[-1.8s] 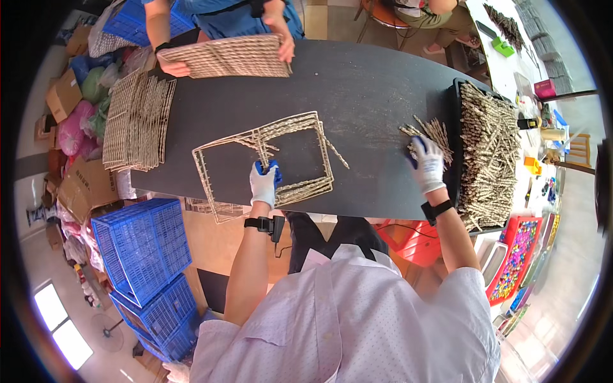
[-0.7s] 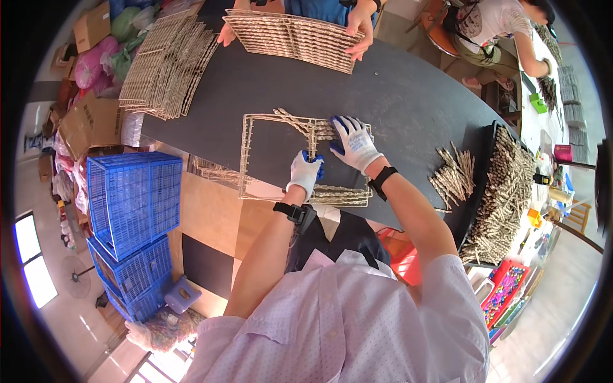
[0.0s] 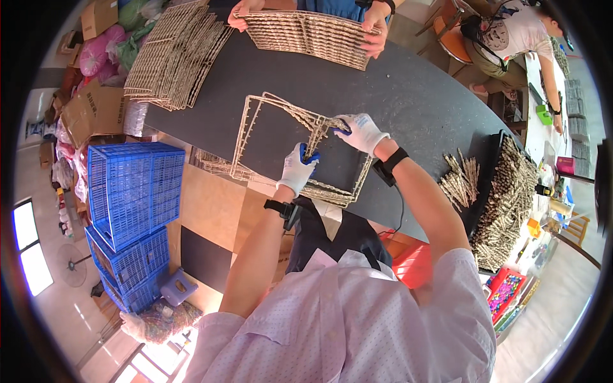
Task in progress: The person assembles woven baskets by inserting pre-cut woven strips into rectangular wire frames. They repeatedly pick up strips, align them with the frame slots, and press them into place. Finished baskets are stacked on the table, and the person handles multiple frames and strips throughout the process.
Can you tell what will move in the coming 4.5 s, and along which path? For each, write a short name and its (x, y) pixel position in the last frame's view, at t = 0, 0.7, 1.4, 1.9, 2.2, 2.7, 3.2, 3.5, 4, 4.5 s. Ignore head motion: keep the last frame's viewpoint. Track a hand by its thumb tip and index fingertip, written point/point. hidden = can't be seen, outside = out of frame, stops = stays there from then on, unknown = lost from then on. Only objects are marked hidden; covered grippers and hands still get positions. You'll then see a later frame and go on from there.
bunch of rectangular wire frames: (306, 151) (307, 157) (260, 189) (262, 176) (277, 173) (288, 162) (285, 165) (288, 165) (295, 160) (310, 145)
bundle of woven strips: (330, 124) (343, 126) (299, 111) (412, 122) (462, 126) (470, 135) stops
bundle of woven strips: (326, 192) (329, 200) (288, 221) (292, 211) (309, 211) (314, 204) (313, 206) (316, 207) (326, 199) (337, 171)
single woven strip: (442, 213) (442, 213) (442, 213) (442, 213) (442, 213) (442, 213) (442, 213) (442, 213) (438, 204) (456, 201)
left hand: (317, 160)/(310, 149) (318, 165)/(308, 151) (266, 193)/(266, 185) (266, 185)/(266, 174) (283, 184)/(283, 173) (291, 173)/(292, 162) (291, 176)/(291, 165) (293, 175)/(294, 164) (304, 169)/(301, 158) (321, 153)/(318, 139)
right hand: (336, 131)/(337, 118) (342, 135)/(342, 128) (300, 120)/(309, 106) (409, 129)/(405, 119) (458, 130)/(460, 120) (465, 147)/(474, 143) (460, 165)/(470, 166) (456, 159)/(463, 153) (427, 202)/(430, 197) (355, 179)/(360, 159)

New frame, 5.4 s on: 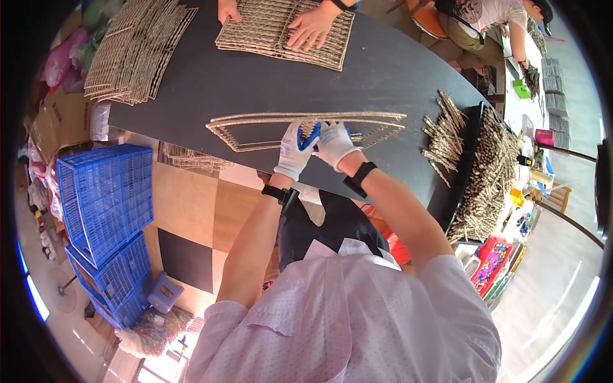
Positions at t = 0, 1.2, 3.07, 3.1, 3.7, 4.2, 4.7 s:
bunch of rectangular wire frames: (306, 130) (283, 110) (214, 177) (213, 178) (205, 212) (201, 159) (199, 142)
bundle of woven strips: (352, 140) (298, 149) (448, 115) (447, 114) hidden hidden hidden
left hand: (315, 137)/(305, 121) (298, 119)/(294, 110) (218, 181)/(209, 170) (217, 181)/(207, 171) (209, 208)/(203, 208) (206, 158)/(201, 153) (206, 139)/(200, 135)
right hand: (311, 148)/(319, 136) (310, 159)/(303, 138) (440, 125)/(446, 115) (442, 123)/(447, 112) (323, 137)/(316, 121) (267, 127)/(260, 113) (267, 131)/(260, 115)

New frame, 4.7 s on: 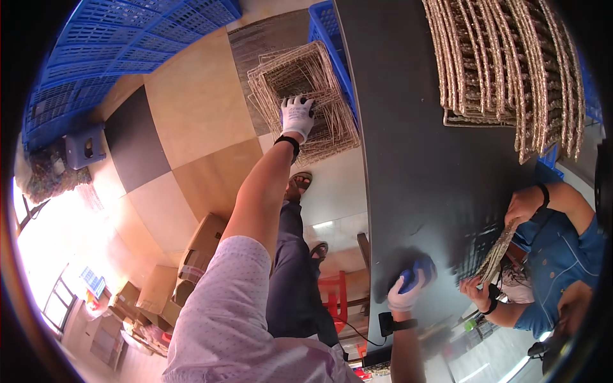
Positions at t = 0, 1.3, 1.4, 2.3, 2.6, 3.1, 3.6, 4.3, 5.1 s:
bunch of woven wire-frame panels: (517, 67) (551, 48) (548, 49) hidden hidden (565, 54) hidden (408, 345) (404, 294)
left hand: (313, 112)/(312, 99) (509, 121)/(542, 57) (502, 113)/(538, 55) unknown
right hand: (403, 275)/(420, 267) (383, 250)/(398, 243) (383, 249)/(398, 243) (383, 247)/(398, 240) (385, 246)/(399, 241) (592, 124)/(566, 93) (571, 141)/(566, 131) (436, 360)/(444, 339) (402, 312)/(414, 305)

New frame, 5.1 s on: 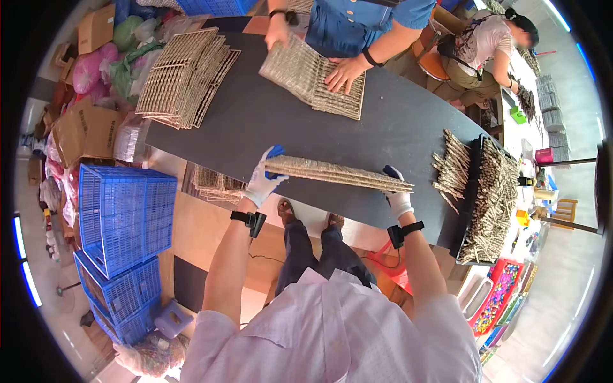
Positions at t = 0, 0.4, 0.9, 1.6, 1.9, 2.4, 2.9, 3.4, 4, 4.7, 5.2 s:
bunch of woven wire-frame panels: (337, 174) (338, 176) (339, 173) (342, 180) (339, 182) (336, 172) (337, 173) (337, 174) (340, 170) (350, 171) (344, 170)
left hand: (290, 178)/(280, 148) (287, 177)/(284, 157) (292, 164)/(280, 156) (345, 182)/(342, 158) (343, 176)/(337, 154) (338, 169)/(331, 149) (338, 165)/(330, 146) (339, 167)/(333, 146) (327, 164)/(309, 145) (326, 173)/(315, 167) (308, 167)/(301, 156)
right hand: (383, 185)/(388, 170) (384, 182)/(386, 172) (386, 177)/(391, 175) (389, 163)/(392, 167) (388, 182)/(392, 185) (383, 147)/(387, 150) (388, 183)/(391, 185) (388, 185)/(392, 185) (348, 173)/(350, 150) (357, 178)/(359, 162) (349, 172)/(350, 147)

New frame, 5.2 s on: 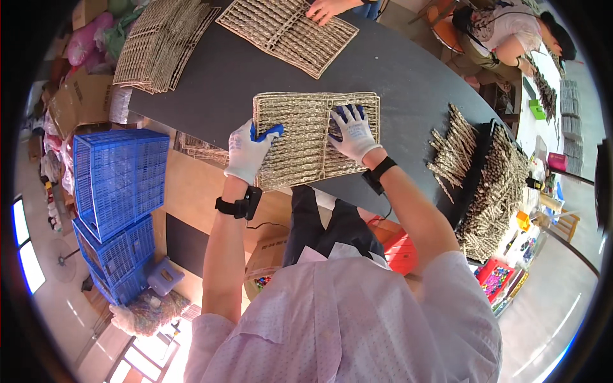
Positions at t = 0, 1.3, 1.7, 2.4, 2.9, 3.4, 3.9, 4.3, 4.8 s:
bunch of woven wire-frame panels: (321, 137) (321, 134) (321, 136) (329, 135) (334, 133) (346, 131) (387, 134) (357, 132) (355, 125)
bundle of woven strips: hidden (353, 131) (352, 125) (356, 114) (357, 111) (362, 108) (339, 96) (331, 90) (328, 94)
left hand: (275, 133)/(268, 121) (275, 128)/(268, 119) (274, 127)/(268, 118) (285, 131)/(277, 118) (295, 125)/(285, 113) (310, 129)/(293, 121) (345, 169)/(338, 155) (309, 157)/(296, 145) (303, 144)/(290, 131)
right hand: (329, 138)/(332, 111) (338, 156)/(330, 113) (336, 153)/(329, 113) (334, 145)/(329, 105) (334, 139)/(330, 104) (333, 126)/(338, 120) (324, 103)/(326, 87) (313, 97)/(319, 82) (300, 104)/(297, 91)

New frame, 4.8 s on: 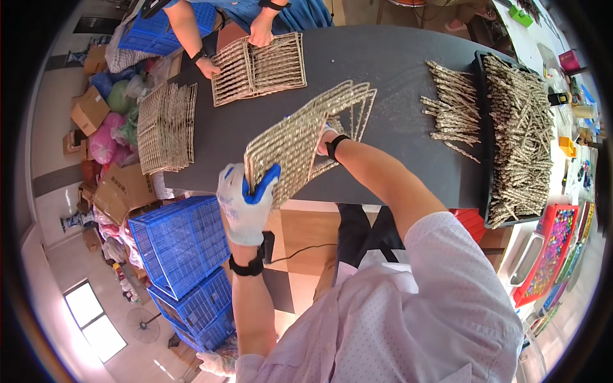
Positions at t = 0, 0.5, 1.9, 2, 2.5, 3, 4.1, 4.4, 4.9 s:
bunch of woven wire-frame panels: (311, 140) (323, 158) (435, 168) (426, 161) (400, 152) (343, 146) (341, 145) (348, 154) (319, 149)
bundle of woven strips: (299, 119) (294, 126) (454, 140) (451, 154) (458, 140) stops
left hand: (273, 176)/(257, 171) (280, 195)/(268, 182) (386, 159)/(387, 145) (369, 152)/(370, 139) (325, 156)/(324, 141) (284, 172)/(278, 160) (272, 176)/(266, 160) (286, 178)/(278, 160) (266, 176)/(260, 163)
right hand: (299, 132)/(292, 122) (296, 131)/(299, 123) (437, 162)/(438, 141) (441, 160)/(442, 139) (414, 167)/(416, 154) (428, 150)/(421, 137) (373, 150)/(371, 134) (373, 144)/(376, 140) (359, 168)/(349, 160)

